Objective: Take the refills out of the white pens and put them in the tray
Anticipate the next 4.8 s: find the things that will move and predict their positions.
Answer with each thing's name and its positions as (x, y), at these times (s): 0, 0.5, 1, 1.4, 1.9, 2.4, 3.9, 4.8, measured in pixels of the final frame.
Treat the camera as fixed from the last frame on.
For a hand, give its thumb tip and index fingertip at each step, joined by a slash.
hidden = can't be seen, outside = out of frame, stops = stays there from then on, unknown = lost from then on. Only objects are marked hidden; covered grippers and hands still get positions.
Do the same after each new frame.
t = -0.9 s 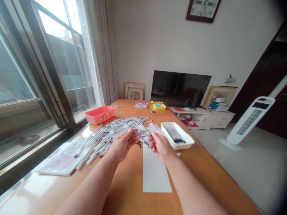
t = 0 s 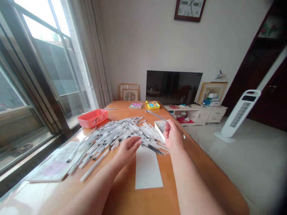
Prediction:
translucent white pen: (157, 116) (175, 113) (175, 112) (171, 112) (142, 132) (138, 134) (131, 141) (130, 140)
left hand: (142, 143)/(142, 139) (165, 148)/(165, 148) (173, 151)/(171, 151) (163, 143)/(164, 142) (119, 132)/(118, 132) (120, 132)/(121, 133) (125, 133)/(126, 132) (125, 133)/(125, 131)
right hand: (169, 120)/(168, 125) (184, 119)/(180, 123) (186, 118)/(181, 122) (180, 117)/(177, 121) (147, 131)/(147, 132) (143, 133)/(144, 134) (133, 146)/(131, 144) (132, 144)/(131, 142)

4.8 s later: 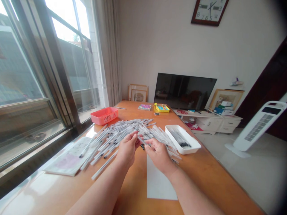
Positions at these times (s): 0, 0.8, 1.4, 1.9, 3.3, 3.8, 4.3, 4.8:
left hand: (139, 134)/(138, 132) (137, 133)/(133, 130) (138, 134)/(135, 132) (138, 135)/(135, 133) (141, 136)/(139, 135) (142, 137)/(140, 136) (142, 138)/(141, 137) (151, 142)/(149, 139)

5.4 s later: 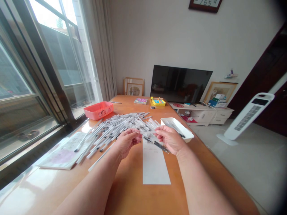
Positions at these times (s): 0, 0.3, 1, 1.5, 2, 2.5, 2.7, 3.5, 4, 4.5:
translucent white pen barrel: (148, 133) (149, 135) (138, 131) (138, 130) (141, 131) (149, 133) (151, 133) (151, 133) (144, 131) (140, 130)
thin pen refill: hidden hidden hidden hidden (148, 139) (168, 121) (170, 121) hidden hidden hidden
left hand: (141, 134)/(140, 133) (147, 139)/(147, 139) (141, 132)/(139, 135) (141, 132)/(139, 136) (142, 132)/(142, 134) (146, 136)/(145, 138) (148, 138)/(147, 141) (148, 138)/(147, 142) (144, 135)/(143, 138) (142, 133)/(140, 136)
right hand: (157, 131)/(157, 131) (157, 130)/(157, 130) (151, 142)/(150, 141) (156, 139)/(157, 142) (150, 144)/(149, 143) (165, 122)/(165, 124) (169, 120)/(168, 121) (159, 125)/(157, 126) (159, 129)/(157, 129) (156, 139)/(154, 139)

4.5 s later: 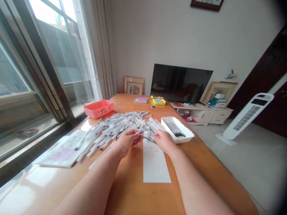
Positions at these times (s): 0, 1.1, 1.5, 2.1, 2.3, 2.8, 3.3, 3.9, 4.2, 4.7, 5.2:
translucent white pen barrel: (140, 128) (137, 126) (136, 126) (137, 126) (136, 126) (136, 126) (136, 126) (135, 125) (135, 125) (137, 126) (147, 130)
left hand: (142, 132)/(141, 135) (139, 130)/(137, 133) (139, 130)/(137, 133) (139, 130)/(137, 133) (139, 130)/(137, 133) (139, 130)/(137, 133) (139, 130)/(138, 132) (137, 129)/(136, 132) (137, 129)/(137, 131) (139, 130)/(138, 132) (145, 136)/(144, 137)
right hand: (156, 138)/(155, 138) (156, 138)/(154, 137) (156, 137)/(154, 137) (154, 137)/(152, 136) (153, 138)/(150, 138) (153, 138)/(150, 137) (155, 137)/(152, 137) (143, 140)/(140, 141) (146, 141)/(142, 141) (142, 141)/(141, 142) (157, 124)/(155, 127)

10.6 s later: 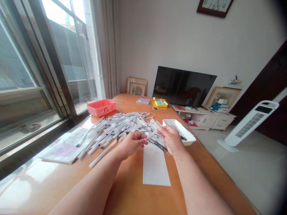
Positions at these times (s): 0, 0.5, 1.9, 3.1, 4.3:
translucent white pen barrel: (152, 134) (153, 134) (159, 132) (162, 129) (151, 130)
left hand: (150, 140)/(148, 142) (149, 137)/(149, 143) (136, 133)/(138, 131) (145, 144)/(148, 144) (140, 131)/(140, 130)
right hand: (159, 126)/(160, 131) (160, 126)/(157, 128) (168, 123)/(166, 127) (171, 122)/(169, 127) (164, 124)/(162, 126)

